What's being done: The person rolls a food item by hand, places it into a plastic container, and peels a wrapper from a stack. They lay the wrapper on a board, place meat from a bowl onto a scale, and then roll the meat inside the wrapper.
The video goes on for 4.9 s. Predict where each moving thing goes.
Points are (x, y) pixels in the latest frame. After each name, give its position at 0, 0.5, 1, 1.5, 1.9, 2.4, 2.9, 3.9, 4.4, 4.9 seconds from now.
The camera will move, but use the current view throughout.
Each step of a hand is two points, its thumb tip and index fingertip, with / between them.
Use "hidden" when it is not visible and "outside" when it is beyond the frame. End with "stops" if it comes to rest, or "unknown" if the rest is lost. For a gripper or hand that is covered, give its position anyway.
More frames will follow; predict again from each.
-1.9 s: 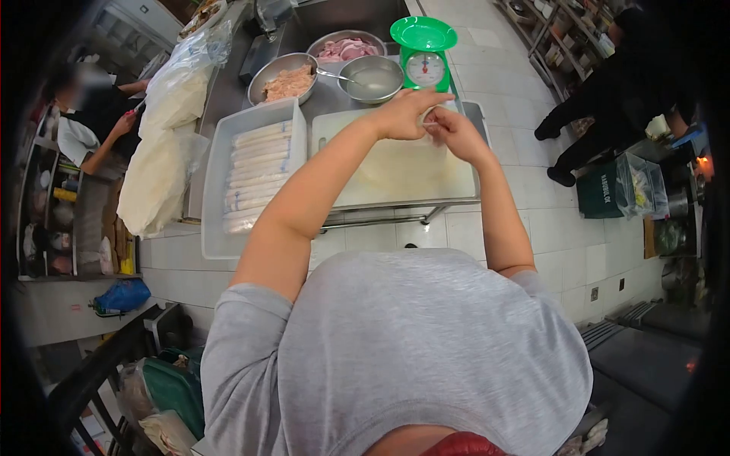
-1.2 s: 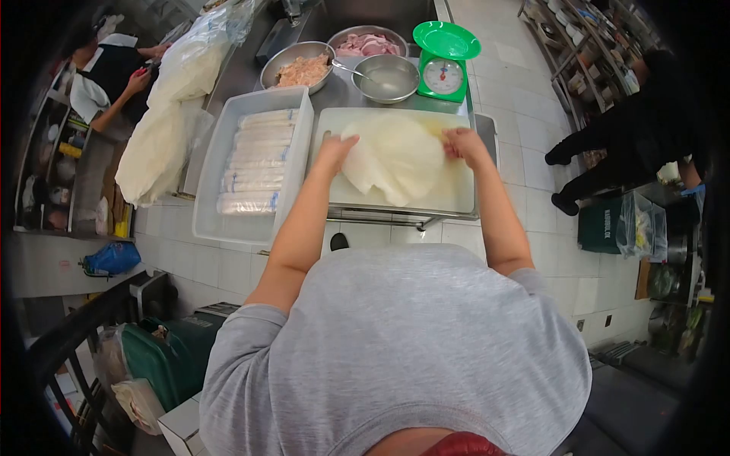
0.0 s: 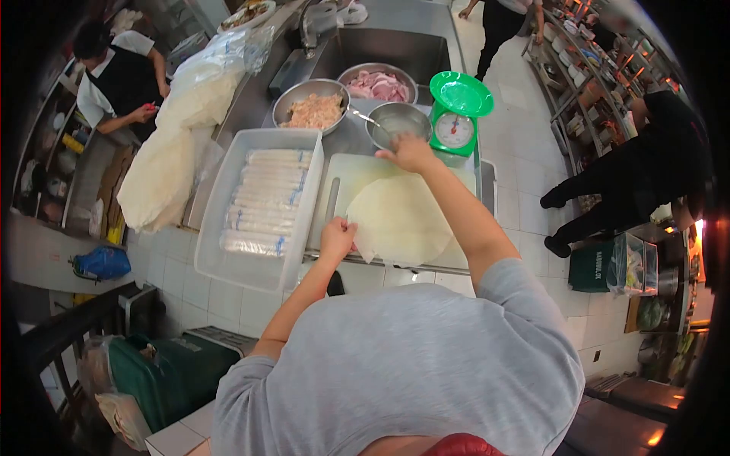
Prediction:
portion of minced meat: hidden hidden hidden hidden hidden hidden hidden (313, 111) (456, 86) (463, 92)
left hand: (356, 225)/(350, 230) (351, 221)/(350, 229) (330, 240)/(326, 212) (315, 353)/(331, 328) (294, 290)/(296, 285) (262, 287)/(264, 276) (216, 235)/(214, 232) (217, 232)/(215, 229) (225, 233)/(224, 229) (208, 337)/(256, 313)
right hand: (380, 155)/(397, 144) (367, 219)/(369, 203) (414, 210)/(437, 191) (385, 159)/(402, 158) (382, 207)/(387, 184) (422, 221)/(441, 208) (321, 125)/(313, 109) (305, 118)/(304, 115) (453, 77)/(462, 78) (327, 132)/(313, 122)

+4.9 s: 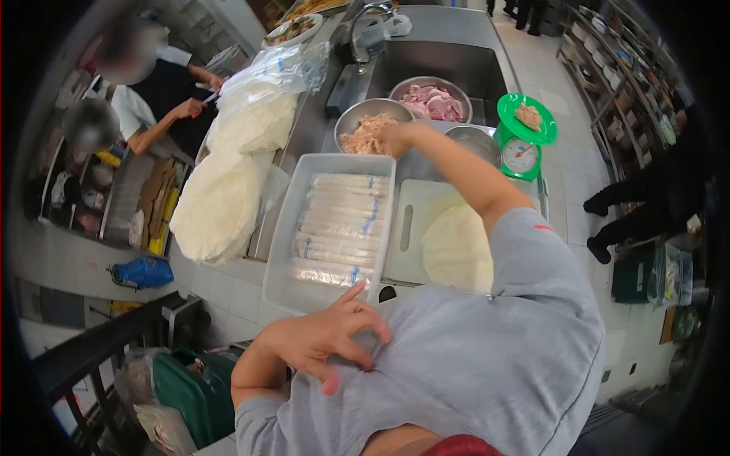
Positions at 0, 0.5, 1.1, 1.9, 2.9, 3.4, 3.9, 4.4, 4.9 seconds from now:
portion of minced meat: (528, 116) (528, 116) (528, 116) (528, 116) (512, 159) (508, 216) (464, 251) (469, 252) (470, 256)
left hand: (325, 402)/(362, 366) (279, 411)/(337, 376) (252, 360)/(308, 322) (271, 366)/(319, 323) (447, 308)/(441, 287) (472, 301)/(471, 296) (470, 264)/(468, 234) (466, 263)/(468, 235) (467, 258)/(468, 243)
right hand: (398, 158)/(381, 146) (394, 161)/(385, 153) (507, 82)/(509, 80) (381, 107)/(386, 99) (506, 170)/(508, 149) (504, 229)/(508, 202) (474, 263)/(465, 251) (478, 257)/(473, 242) (474, 250)/(472, 249)

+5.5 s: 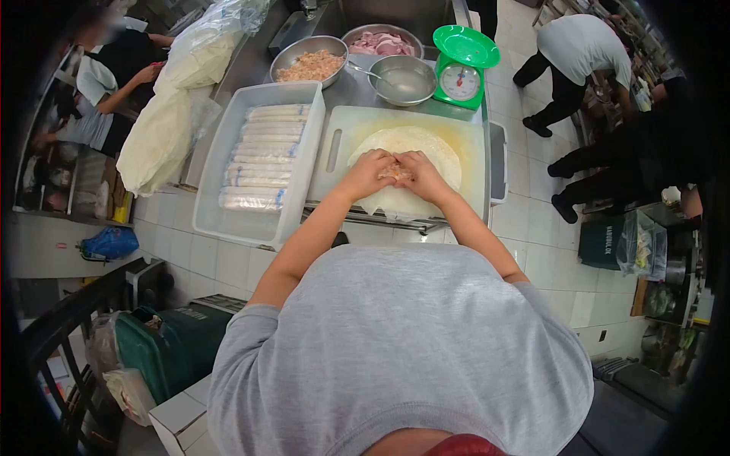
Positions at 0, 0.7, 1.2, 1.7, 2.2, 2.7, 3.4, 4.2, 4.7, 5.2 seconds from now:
portion of minced meat: (396, 173) (385, 172) (379, 167) (370, 169) (375, 171) (392, 166) (409, 170) (427, 173) (428, 174) (435, 174)
left hand: (393, 185)/(396, 160) (382, 173)/(381, 159) (374, 174)/(373, 161) (369, 175)/(368, 166) (371, 174)/(371, 165) (384, 178)/(383, 162) (405, 175)/(405, 165) (425, 176)/(424, 169) (430, 184)/(427, 167) (435, 184)/(430, 172)
right hand: (400, 182)/(397, 158) (393, 173)/(395, 164) (383, 170)/(385, 163) (374, 174)/(375, 167) (380, 178)/(381, 170) (403, 176)/(402, 166) (414, 178)/(417, 168) (429, 180)/(431, 171) (436, 174)/(435, 168) (439, 178)/(436, 172)

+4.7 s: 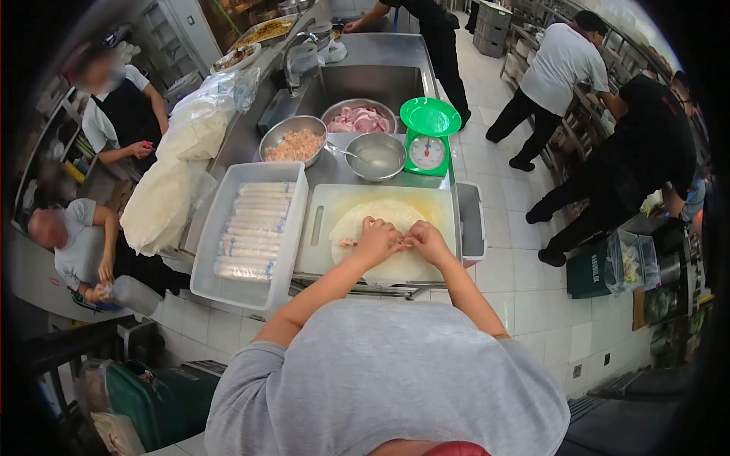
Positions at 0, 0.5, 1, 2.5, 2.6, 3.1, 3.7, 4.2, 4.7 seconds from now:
portion of minced meat: (400, 242) (407, 241) (406, 242) (395, 240) (389, 241) (374, 242) (370, 240) (357, 242) (387, 242)
left hand: (403, 250)/(400, 235) (409, 250)/(403, 239) (408, 245)/(405, 239) (397, 252)/(394, 223) (376, 248)/(370, 224) (352, 252)/(346, 235) (368, 249)/(366, 239) (346, 247)/(339, 242) (343, 244)/(341, 238)
right hand: (409, 241)/(407, 236) (412, 244)/(409, 239) (413, 243)/(415, 238) (426, 242)/(426, 232) (423, 245)/(423, 235) (403, 246)/(404, 240) (378, 244)/(379, 240) (363, 247)/(366, 240) (345, 246)/(349, 242)

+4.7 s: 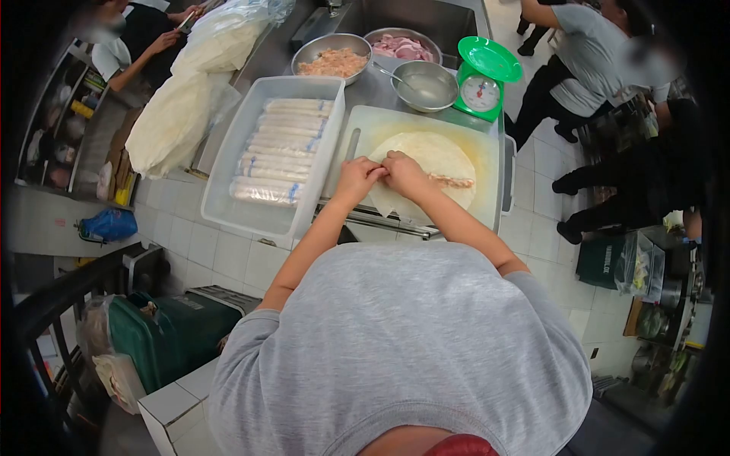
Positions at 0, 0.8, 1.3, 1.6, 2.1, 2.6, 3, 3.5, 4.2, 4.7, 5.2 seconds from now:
round spring roll wrapper: (427, 169) (427, 169) (427, 169) (427, 169) (427, 169) (448, 153) (438, 137) (434, 147) (430, 153) (422, 158) (423, 162)
left hand: (381, 173)/(380, 167) (429, 186)/(430, 172) (435, 188)/(435, 172) (413, 204)/(410, 168) (410, 225)/(416, 206) (424, 144)/(425, 141) (430, 141)/(429, 126) (425, 185)/(422, 165) (421, 185)/(423, 170) (398, 177)/(398, 162) (391, 179)/(391, 167)
right hand: (382, 176)/(388, 172) (453, 190)/(455, 181) (439, 185)/(443, 180) (436, 187)/(436, 179) (435, 225)/(433, 211) (420, 202)/(425, 178) (429, 165)/(436, 149) (436, 179)/(440, 168) (428, 182)/(431, 171) (441, 179)/(442, 166) (450, 185)/(451, 174)

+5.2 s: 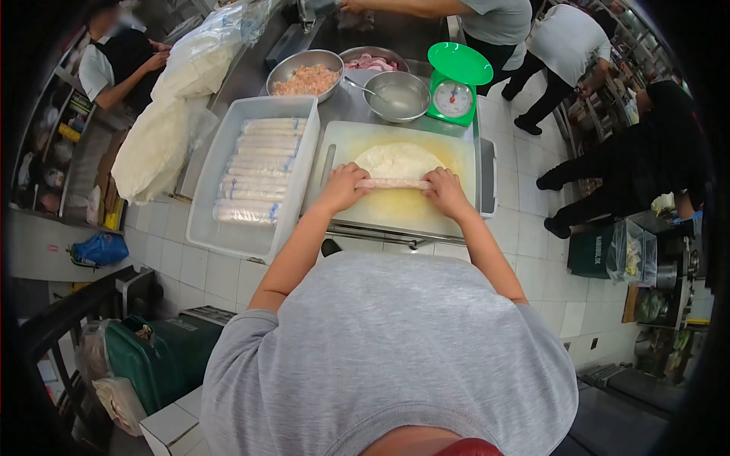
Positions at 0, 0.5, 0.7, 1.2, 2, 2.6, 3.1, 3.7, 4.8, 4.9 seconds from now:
round spring roll wrapper: (395, 174) (396, 170) (392, 165) (393, 158) (389, 142) (389, 126) (396, 155) (417, 105) (352, 106) (348, 107)
left hand: (368, 193)/(367, 180) (364, 177)/(361, 176) (365, 174)/(360, 171) (374, 171)/(372, 161) (376, 150)/(373, 138) (378, 138)/(366, 125) (371, 137)/(384, 151) (425, 48)/(420, 74) (393, 105)/(379, 107) (387, 103)/(374, 105)
right hand: (427, 194)/(426, 182) (427, 178)/(432, 163) (401, 189)/(401, 178) (397, 179)/(395, 164) (392, 156)/(390, 147) (392, 144)/(391, 134) (388, 147)/(388, 160) (412, 145)/(393, 145) (351, 113)/(368, 96) (372, 103)/(374, 88)

